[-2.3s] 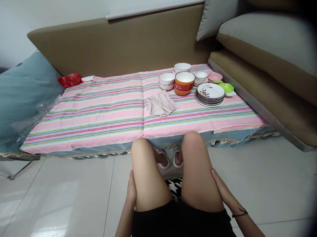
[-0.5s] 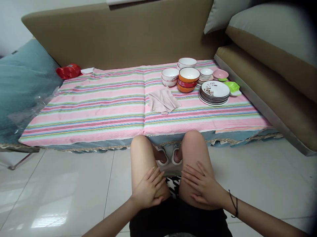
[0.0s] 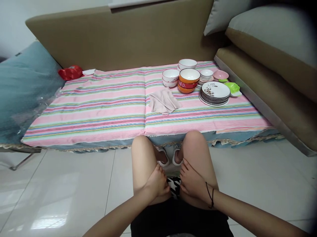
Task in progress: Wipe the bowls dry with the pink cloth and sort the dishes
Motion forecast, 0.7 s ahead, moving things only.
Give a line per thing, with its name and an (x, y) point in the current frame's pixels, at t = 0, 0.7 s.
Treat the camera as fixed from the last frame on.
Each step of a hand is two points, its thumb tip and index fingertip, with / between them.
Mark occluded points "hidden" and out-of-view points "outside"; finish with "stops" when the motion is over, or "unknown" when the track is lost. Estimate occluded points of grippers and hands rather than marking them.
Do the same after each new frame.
left hand: (171, 187)/(164, 177) (158, 164)/(157, 159)
right hand: (178, 185)/(181, 175) (188, 158)/(183, 152)

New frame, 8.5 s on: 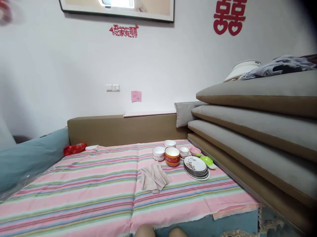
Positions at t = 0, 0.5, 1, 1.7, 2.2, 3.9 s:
stack of small white bowls: (158, 153) (158, 153) (158, 153) (159, 155) (125, 160) (118, 159)

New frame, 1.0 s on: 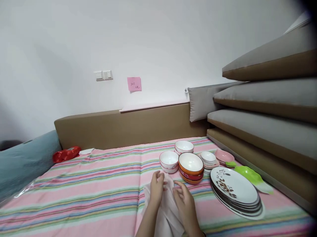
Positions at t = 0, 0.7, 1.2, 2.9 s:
stack of small white bowls: (169, 162) (168, 163) (120, 172) (105, 177)
left hand: (162, 174)/(161, 172) (165, 167)/(162, 168) (117, 173)/(114, 175) (189, 170)/(186, 165)
right hand: (175, 191)/(175, 185) (166, 196)/(165, 194) (165, 200)/(165, 198) (203, 177)/(204, 177)

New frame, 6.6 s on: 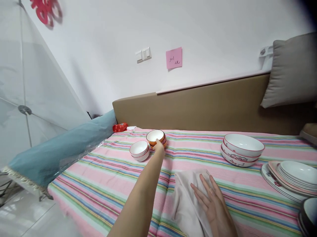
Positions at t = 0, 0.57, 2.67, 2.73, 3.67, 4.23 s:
pair of large white pink-rimmed bowls: (242, 147) (242, 147) hidden hidden hidden (175, 154)

